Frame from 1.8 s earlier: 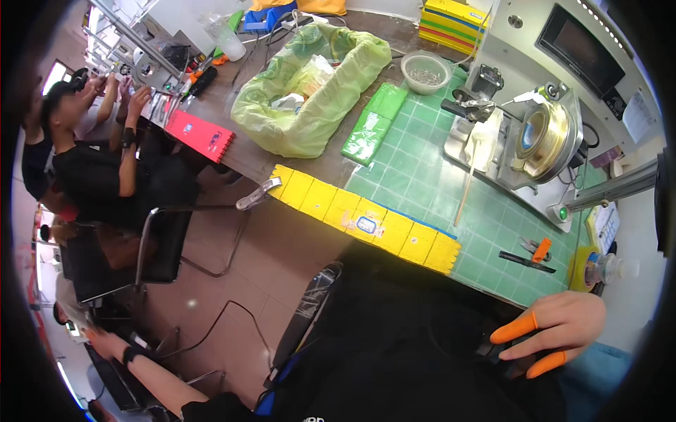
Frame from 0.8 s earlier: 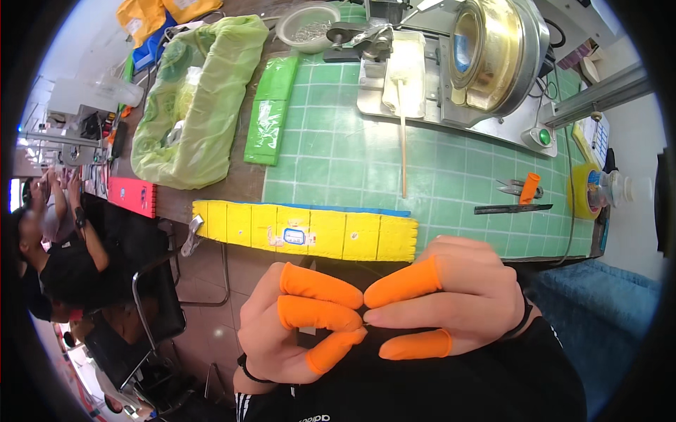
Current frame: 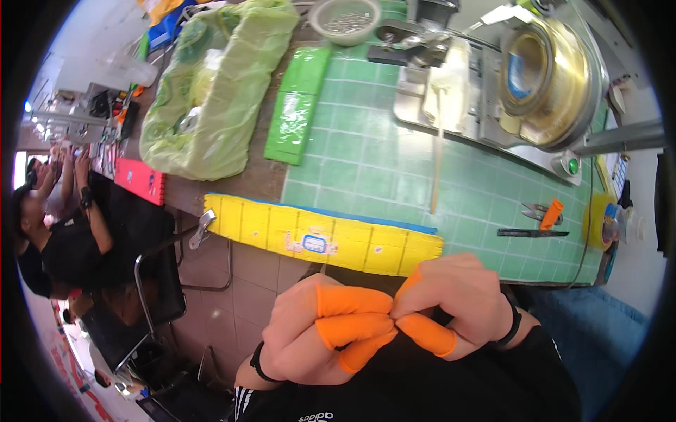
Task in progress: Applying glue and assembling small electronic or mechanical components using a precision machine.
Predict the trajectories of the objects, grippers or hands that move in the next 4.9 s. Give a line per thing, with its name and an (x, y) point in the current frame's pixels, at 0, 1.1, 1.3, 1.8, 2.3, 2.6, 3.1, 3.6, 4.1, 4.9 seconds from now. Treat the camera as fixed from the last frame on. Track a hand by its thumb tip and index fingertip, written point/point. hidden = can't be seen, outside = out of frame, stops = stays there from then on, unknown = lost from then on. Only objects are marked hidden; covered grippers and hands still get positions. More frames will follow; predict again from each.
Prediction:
left hand: (392, 328)/(381, 319) (323, 318)/(321, 316) (170, 300)/(157, 297) (246, 261)/(243, 248) (244, 259)/(226, 249) (251, 253)/(241, 245) (255, 253)/(250, 244) outside outside (419, 344)/(453, 296)
right hand: (394, 324)/(396, 315) (373, 323)/(374, 304) (387, 299)/(385, 285) (365, 275)/(347, 242) (367, 272)/(347, 245) (364, 270)/(347, 248) (367, 272)/(353, 253) (418, 293)/(409, 280) (630, 265)/(632, 258) (561, 227)/(568, 206)

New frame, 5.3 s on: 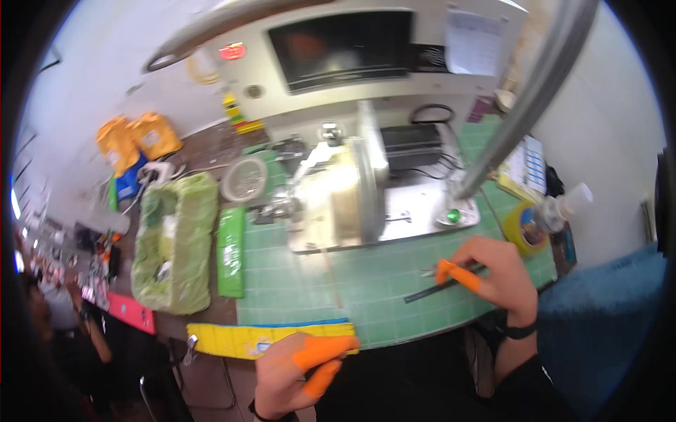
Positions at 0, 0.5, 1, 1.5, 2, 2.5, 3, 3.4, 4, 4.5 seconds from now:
orange rubber finger cot: (443, 271) (443, 311) (430, 328) (416, 384) (390, 353) (387, 350) (392, 354) (396, 352) (370, 327) (352, 305)
left hand: (338, 360)/(340, 334) (324, 402)/(321, 400) (328, 408)/(329, 404) (392, 398)/(387, 359) (376, 368)/(367, 344) (372, 358)/(375, 335) (393, 385)/(363, 329) (384, 372)/(369, 341) (378, 347)/(351, 332) (363, 338)/(344, 333)
right hand: (458, 276)/(457, 265) (448, 310)/(460, 296) (437, 325)/(441, 314) (408, 380)/(405, 369) (399, 370)/(392, 350) (391, 368)/(394, 346) (392, 369)/(414, 353) (385, 375)/(402, 357) (377, 377)/(360, 347) (364, 390)/(333, 315)

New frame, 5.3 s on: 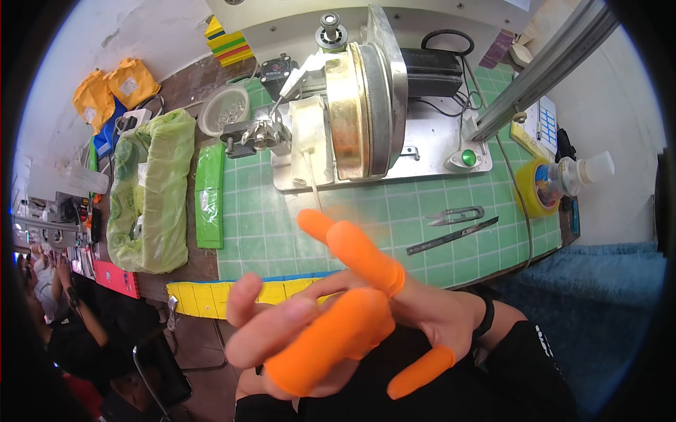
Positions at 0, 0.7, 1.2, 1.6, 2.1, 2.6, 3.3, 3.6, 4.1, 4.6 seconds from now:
orange rubber finger cot: (365, 256) (423, 313) (413, 314) (402, 315) hidden hidden hidden (377, 311) hidden (342, 375)
left hand: (373, 303)/(363, 301) (381, 324)/(390, 297) (366, 318)/(359, 307) (380, 316)/(370, 302) (404, 325)/(398, 316) (391, 329)/(409, 303) (373, 336)/(384, 310) (310, 342)/(315, 317) outside/(282, 394) (365, 396)/(360, 357)
right hand: (377, 389)/(313, 265) (411, 329)/(403, 334) (391, 322)/(394, 329) (386, 325)/(398, 330) (406, 343)/(393, 348) (416, 299)/(397, 296) (377, 349)/(375, 323) (366, 347)/(351, 314) unknown

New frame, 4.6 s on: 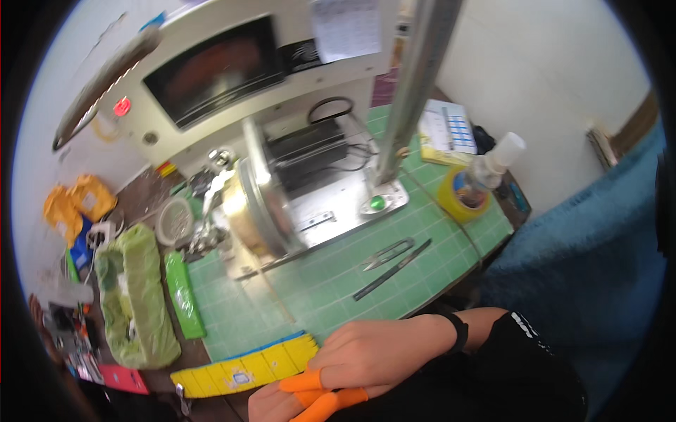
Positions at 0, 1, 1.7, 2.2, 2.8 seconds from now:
orange rubber finger cot: (317, 408) (347, 392) (344, 345) hidden hidden
left hand: outside/(330, 393) (314, 401)/(293, 375) (163, 379)/(139, 359) (140, 253)/(136, 244) (173, 239)/(171, 225)
right hand: (335, 407)/(289, 389) (349, 394)/(308, 401) (350, 361)/(327, 353) (347, 365)/(372, 351) (351, 366)/(375, 351)

